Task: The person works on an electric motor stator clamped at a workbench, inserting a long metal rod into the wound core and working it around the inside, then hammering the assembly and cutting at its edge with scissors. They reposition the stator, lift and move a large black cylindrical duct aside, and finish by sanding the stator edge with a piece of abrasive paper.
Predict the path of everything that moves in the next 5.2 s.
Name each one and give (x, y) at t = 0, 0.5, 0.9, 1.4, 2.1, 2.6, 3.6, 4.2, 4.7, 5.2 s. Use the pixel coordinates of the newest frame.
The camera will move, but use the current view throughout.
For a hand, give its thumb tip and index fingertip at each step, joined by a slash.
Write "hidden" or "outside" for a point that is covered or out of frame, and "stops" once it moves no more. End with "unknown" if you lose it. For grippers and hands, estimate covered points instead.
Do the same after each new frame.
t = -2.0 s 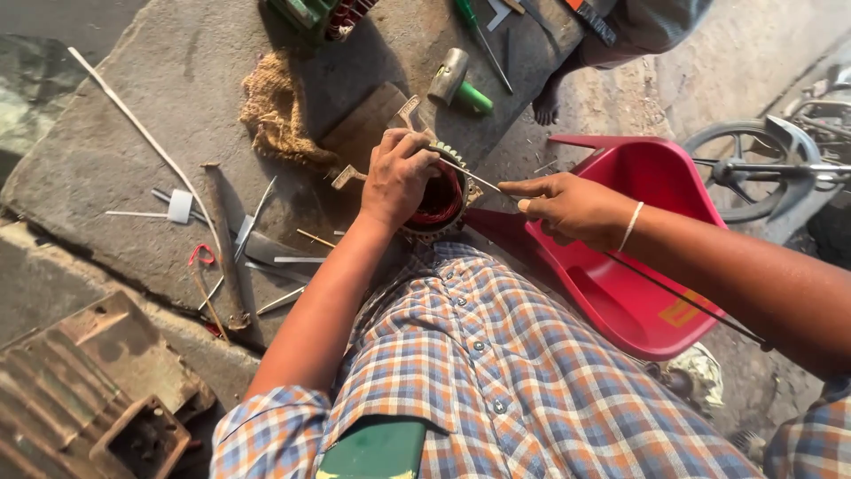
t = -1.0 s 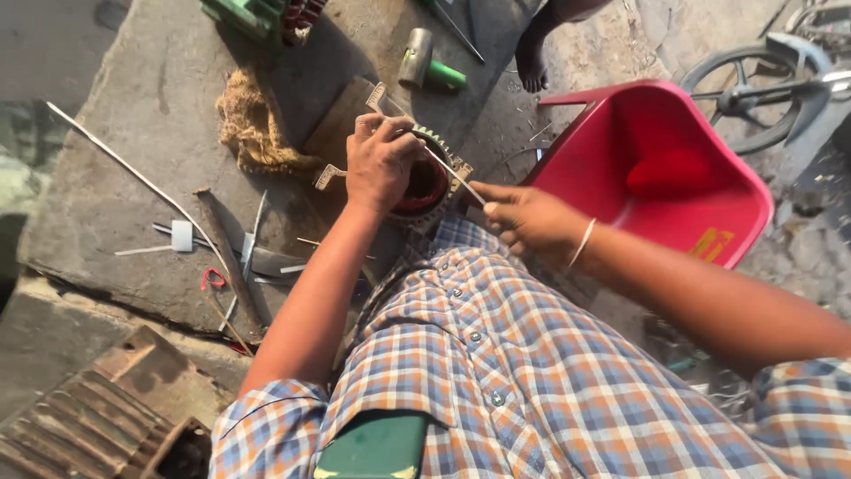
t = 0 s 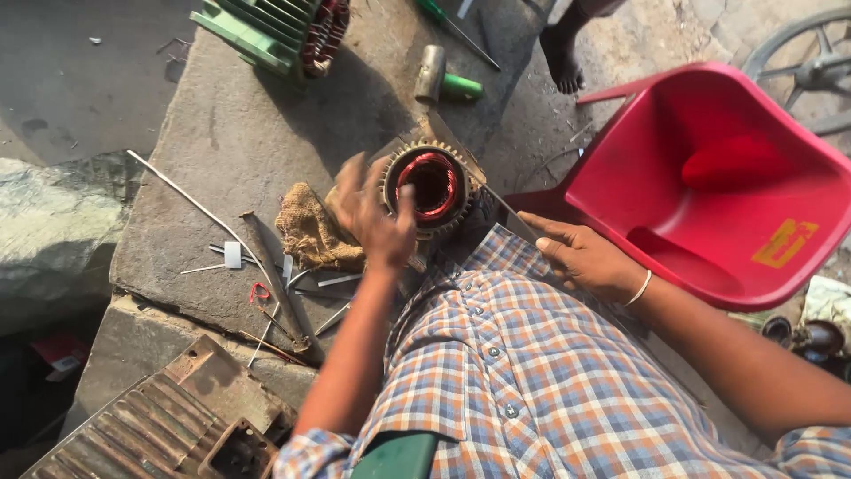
motor stator with red windings: (425, 188) (437, 202) (434, 203) (434, 202) (427, 206) (428, 205) (421, 217) (419, 219) (425, 220) (436, 211)
long flat metal rod: (585, 273) (558, 295) (580, 219) (575, 233) (562, 233) (549, 256) (491, 332) (546, 281) (563, 310) (506, 94)
left hand: (411, 189)/(387, 159) (436, 183)/(437, 161) (431, 179)/(433, 154) (431, 181)/(438, 163) (425, 177)/(428, 163) (426, 174)/(425, 166) (419, 195)/(424, 191) (417, 195)/(422, 192) (421, 196)/(426, 178) (434, 192)/(445, 185)
right hand: (536, 243)/(518, 216) (521, 253)/(501, 225) (529, 205)/(503, 191) (522, 212)/(498, 193) (499, 215)/(480, 191) (498, 228)/(481, 209) (466, 280)/(462, 252) (490, 250)/(470, 228) (485, 239)/(464, 209) (470, 173)/(468, 165)

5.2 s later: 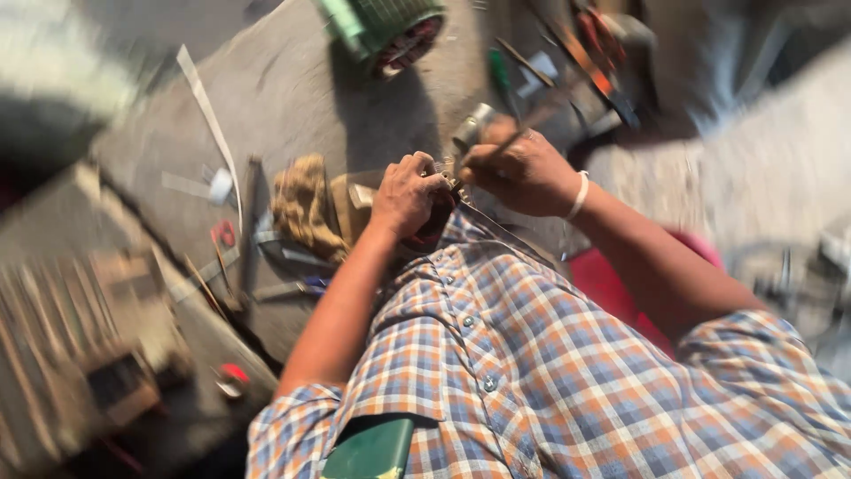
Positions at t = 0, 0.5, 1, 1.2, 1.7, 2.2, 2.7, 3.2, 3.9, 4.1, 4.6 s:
motor stator with red windings: (425, 213) (439, 201) (423, 207) (424, 206) (429, 212) (429, 214) (427, 205) (429, 217) (426, 212) stops
long flat metal rod: (532, 122) (444, 87) (405, 103) (399, 110) (355, 147) (320, 179) (448, 66) (370, 151) (336, 169) (357, 138) (395, 135)
left hand: (432, 191)/(445, 190) (472, 213)/(448, 198) (462, 204)/(448, 212) (459, 202)/(451, 213) (461, 206)/(456, 215) (460, 207)/(450, 211) (461, 204)/(450, 211) (455, 206)/(452, 218) (463, 210)/(457, 214) stops
right hand: (471, 177)/(473, 170) (433, 69)/(423, 85) (398, 91)/(405, 114) (393, 91)/(404, 119) (346, 138)/(366, 164) (322, 179)/(324, 199) (455, 51)/(450, 91) (376, 131)/(390, 159) (323, 155)/(350, 175) (355, 131)/(379, 157) (394, 126)/(403, 153)

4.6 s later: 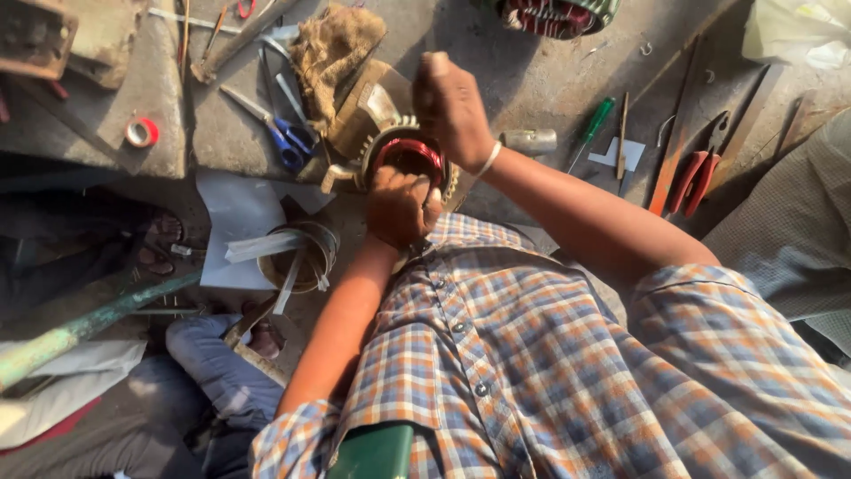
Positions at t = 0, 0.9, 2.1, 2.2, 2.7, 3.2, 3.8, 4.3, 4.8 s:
motor stator with red windings: (406, 162) (382, 155) (407, 162) (407, 164) (403, 159) (405, 156) (400, 165) (402, 161) (406, 168)
long flat metal rod: (432, 73) (358, 120) (535, 217) (508, 248) (521, 267) (460, 325) (436, 339) (419, 269) (327, 32)
left hand: (434, 191)/(428, 185) (402, 194)/(410, 197) (383, 205)/(407, 183) (372, 201)/(406, 184) (356, 193)/(389, 182) (360, 178)/(395, 176) (344, 172)/(386, 147) (332, 158)/(353, 135) (367, 176)/(372, 146)
right hand: (437, 65)/(425, 96) (389, 143)/(391, 155) (534, 185)/(497, 203) (524, 213)/(487, 231) (503, 218)/(469, 235) (459, 243)/(425, 258) (450, 246)/(418, 258) (415, 210)/(404, 209) (360, 8)/(363, 48)

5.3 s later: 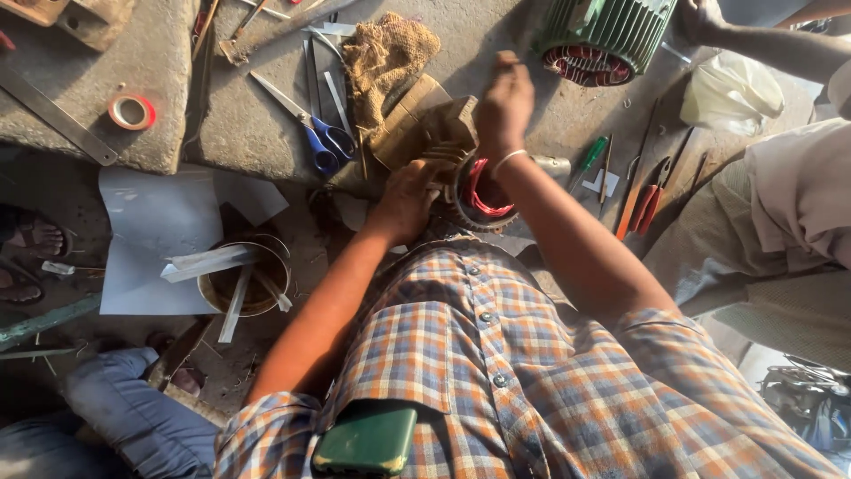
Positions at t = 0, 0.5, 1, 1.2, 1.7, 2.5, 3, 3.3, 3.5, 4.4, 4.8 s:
motor stator with red windings: (481, 186) (481, 185) (486, 182) (487, 183) (486, 178) (491, 180) (481, 178) (474, 169) (477, 169) (478, 172) (484, 173)
long flat metal rod: (505, 67) (535, 65) (565, 69) (600, 80) (605, 199) (604, 171) stops
left hand: (433, 192)/(449, 166) (435, 191)/(451, 164) (436, 197)/(454, 164) (437, 195)/(457, 160) (440, 189)/(454, 160) (488, 162)/(494, 148) (458, 197)/(453, 197) (456, 195)/(450, 198) (457, 192)/(451, 194) (473, 152)/(476, 145) (477, 144)/(480, 143)
right hand: (510, 40)/(492, 46) (525, 45)/(508, 54) (562, 46)/(556, 57) (582, 66)/(561, 85) (609, 169)/(600, 164) (596, 185)/(627, 157) (495, 215)/(489, 208) (478, 209)/(474, 200) (482, 207)/(483, 191) (499, 157)/(493, 151) (499, 163)/(495, 152)

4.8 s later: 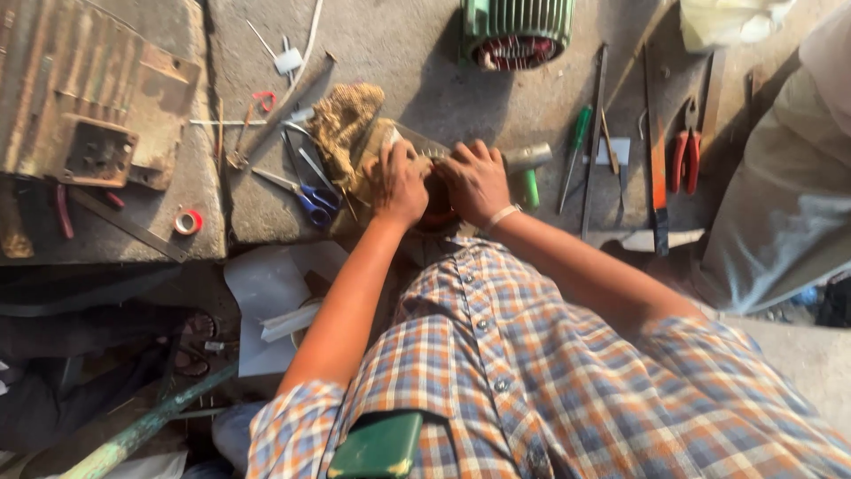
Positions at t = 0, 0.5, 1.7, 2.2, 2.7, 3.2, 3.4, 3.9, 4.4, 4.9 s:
green-handled hammer: (528, 165) (528, 164) (504, 139) (459, 132) (426, 166) (465, 120) (466, 97) (435, 118) (451, 173) (483, 156)
left hand: (424, 166)/(428, 163) (426, 187)/(410, 152) (430, 180)/(415, 146) (434, 179)/(404, 138) (440, 216)/(394, 173) (434, 198)/(395, 157) (431, 181)/(396, 137) (431, 176)/(388, 132) (426, 179)/(382, 134) (432, 174)/(396, 136)
right hand: (441, 176)/(434, 167) (513, 183)/(539, 164) (509, 150)/(498, 168) (455, 149)/(462, 151) (435, 189)/(440, 176) (465, 151)/(469, 150) (471, 117)/(472, 130) (440, 148)/(461, 151) (460, 183)/(449, 156) (487, 180)/(487, 166)

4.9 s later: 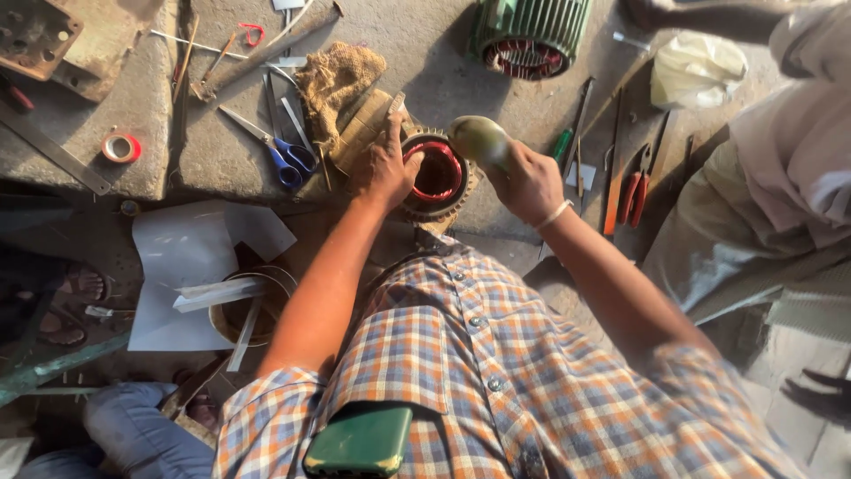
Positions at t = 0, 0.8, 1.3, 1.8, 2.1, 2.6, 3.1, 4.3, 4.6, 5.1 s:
green-handled hammer: (483, 145) (436, 113) (463, 88) (513, 151) (494, 149) (475, 122) (445, 117) (441, 182) (494, 250) (520, 230)
left hand: (421, 155)/(395, 108) (412, 160)/(385, 105) (419, 160)/(406, 122) (439, 147)/(432, 148) (425, 145)/(426, 147) (411, 157)/(401, 113) (410, 160)/(371, 108) (391, 207)/(405, 135) (390, 206)/(419, 179) (399, 201)/(423, 191)
right hand: (482, 169)/(485, 156) (441, 131)/(451, 121) (467, 114)/(472, 110) (513, 161)/(512, 167) (493, 170)/(498, 167) (471, 151)/(486, 146) (442, 147)/(448, 118) (443, 212)/(454, 194) (477, 237)/(499, 225) (492, 232)/(502, 221)

